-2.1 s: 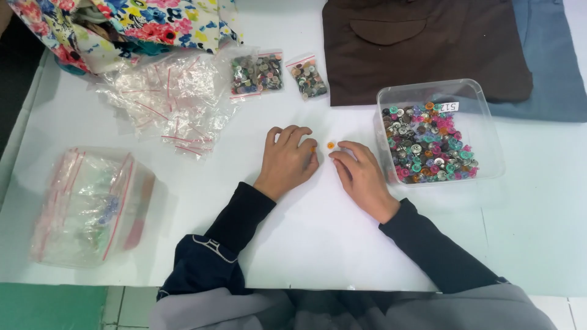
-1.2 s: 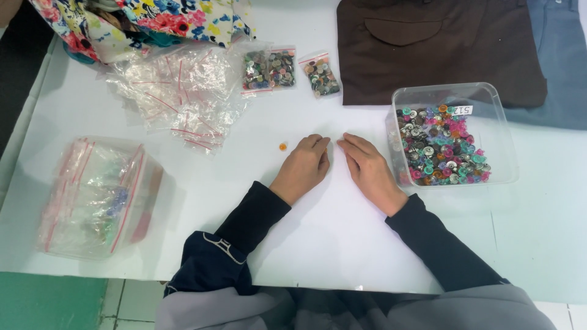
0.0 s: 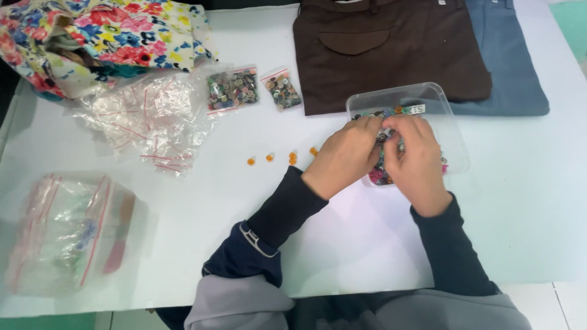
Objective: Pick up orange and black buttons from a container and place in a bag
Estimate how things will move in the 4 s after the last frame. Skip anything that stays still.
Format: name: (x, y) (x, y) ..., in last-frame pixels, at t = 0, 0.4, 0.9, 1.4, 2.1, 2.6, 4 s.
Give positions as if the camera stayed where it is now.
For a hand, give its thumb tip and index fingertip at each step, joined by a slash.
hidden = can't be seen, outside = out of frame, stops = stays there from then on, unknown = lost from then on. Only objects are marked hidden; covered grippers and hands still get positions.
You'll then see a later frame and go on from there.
left hand: (371, 148)/(378, 127) (386, 155)/(386, 147) (384, 137)/(381, 145) (377, 141)/(380, 139) (381, 126)/(385, 114) (365, 138)/(373, 129) (251, 170)/(249, 150)
right hand: (394, 133)/(384, 126) (399, 167)/(399, 150) (403, 137)/(395, 124) (409, 129)/(398, 117) (405, 135)/(397, 127) (401, 126)/(399, 121) (267, 166)/(259, 157)

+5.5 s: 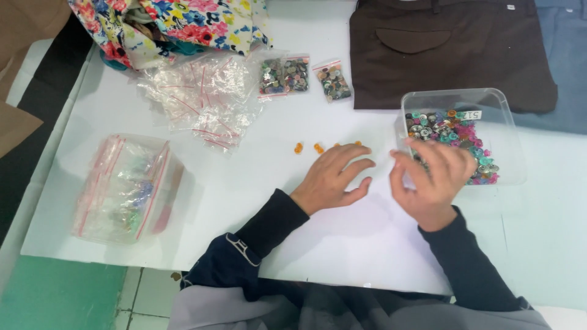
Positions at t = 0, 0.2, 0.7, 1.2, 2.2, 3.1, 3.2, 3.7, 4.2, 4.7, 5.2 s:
left hand: (371, 178)/(375, 162) (432, 158)/(438, 155) (430, 157)/(429, 158) (428, 141)/(428, 140) (453, 137)/(463, 126) (431, 128)/(425, 127) (400, 126)/(394, 131) (280, 143)/(282, 138) (275, 150)/(275, 146) (265, 144)/(263, 140) (244, 139)/(240, 129)
right hand: (398, 158)/(395, 157) (444, 151)/(437, 137) (431, 175)/(437, 153) (448, 148)/(447, 132) (458, 139)/(449, 125) (458, 131)/(449, 123) (470, 125)/(464, 118) (321, 160)/(317, 157) (285, 149)/(281, 143) (268, 147)/(262, 137) (247, 139)/(246, 123)

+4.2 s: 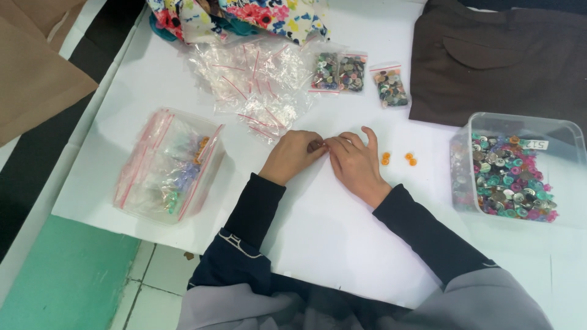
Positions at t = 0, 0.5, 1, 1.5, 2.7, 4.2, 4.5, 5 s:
small clear zip bag: hidden hidden (267, 112) (269, 117) (346, 163) (340, 159) (336, 158) (291, 129)
left hand: (323, 149)/(322, 144) (312, 141)/(310, 136) (286, 132)/(284, 121) (310, 120)/(308, 116) (340, 136)/(354, 141) (343, 141)/(356, 138) (342, 141)/(353, 137) (279, 101)/(296, 97)
right hand: (331, 149)/(328, 142) (316, 145)/(313, 134) (293, 133)/(294, 116) (301, 134)/(311, 107) (376, 150)/(363, 158) (363, 153)/(364, 155) (362, 158)/(358, 158) (340, 160)/(332, 143)

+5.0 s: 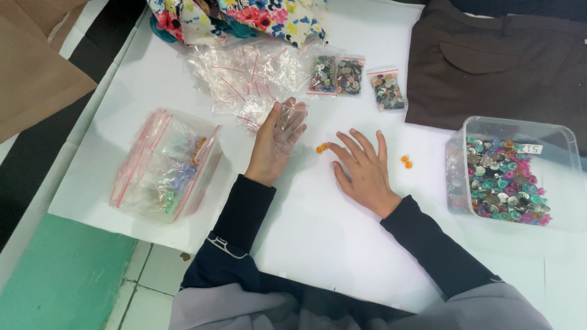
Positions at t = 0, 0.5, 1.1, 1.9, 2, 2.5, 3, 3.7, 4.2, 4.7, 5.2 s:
small clear zip bag: (288, 130) (302, 137) (330, 157) (313, 144) (311, 141) (323, 151) (337, 166) (319, 147) (330, 157) (343, 176) (334, 160)
pair of orange buttons: (342, 152) (342, 152) (342, 152) (342, 152) (340, 155) (347, 151) (355, 146) (320, 164) (324, 175) (331, 194) hidden
pair of orange buttons: (322, 148) (332, 149) (351, 140) (319, 158) (317, 156) (322, 166) (328, 182) (318, 166) (322, 176) (329, 195) hidden
left hand: (276, 102)/(293, 99) (295, 111)/(313, 108) (337, 140)/(349, 138) (303, 116)/(320, 113) (299, 114)/(315, 111) (318, 124)/(331, 121) (340, 144)/(353, 144) (307, 119)/(325, 118) (325, 131)/(343, 135) (349, 154)/(362, 156) (330, 132)/(345, 135)
right hand: (336, 162)/(328, 145) (337, 155)/(331, 148) (357, 148)/(352, 133) (351, 150)/(347, 139) (342, 159)/(337, 148) (361, 146)/(360, 137) (356, 154)/(355, 145) (363, 162)/(362, 154) (370, 159)/(365, 152) (369, 167)/(367, 162) (391, 161)/(386, 149)

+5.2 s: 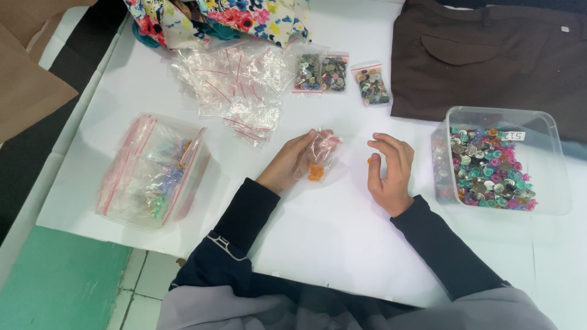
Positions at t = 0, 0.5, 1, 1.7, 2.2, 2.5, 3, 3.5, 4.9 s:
small clear zip bag: (321, 157) (325, 156) (357, 171) (348, 150) (360, 172) (361, 174) (360, 175) (359, 161) (376, 141)
pair of orange buttons: (371, 160) (367, 163) (384, 161) hidden hidden hidden hidden hidden hidden
left hand: (316, 129)/(332, 131) (315, 128)/(335, 131) (368, 149)/(379, 158) (341, 123)/(362, 129) (366, 152)/(381, 154) (368, 155)/(384, 156) (368, 155)/(381, 153) (353, 137)/(372, 136) (371, 164)/(371, 158)
right hand: (377, 154)/(371, 142) (373, 171)/(365, 164) (383, 164)/(387, 156) (388, 163)/(380, 154) (389, 164)/(391, 160) (386, 164)/(386, 158) (390, 166)/(384, 149) (391, 167)/(396, 145) (380, 161)/(378, 154)

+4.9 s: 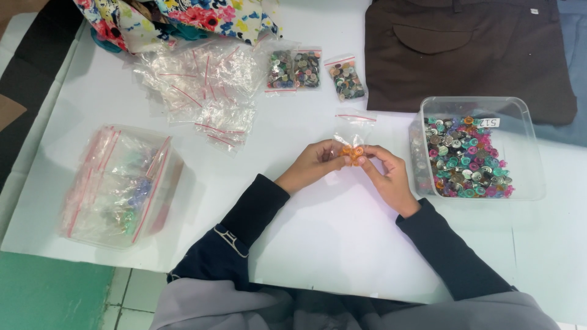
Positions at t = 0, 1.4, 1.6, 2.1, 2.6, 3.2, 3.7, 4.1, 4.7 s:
small clear zip bag: (353, 138) (351, 140) (354, 141) (356, 142) (362, 148) (366, 142) (365, 142) (360, 146) (362, 140)
left hand: (349, 161)/(349, 155) (355, 170)/(349, 161) (355, 167)/(350, 159) (352, 171)/(348, 159) (350, 175)/(348, 159) (355, 167)/(356, 154) (349, 163)/(348, 157) (346, 164)/(344, 164) (352, 170)/(352, 155)
right hand: (358, 158)/(355, 150) (362, 156)/(359, 156) (361, 158)/(359, 158) (356, 163)/(352, 162) (355, 166)/(357, 161) (360, 160)/(362, 152) (361, 159)/(361, 153) (359, 160)/(358, 156) (355, 163)/(355, 152)

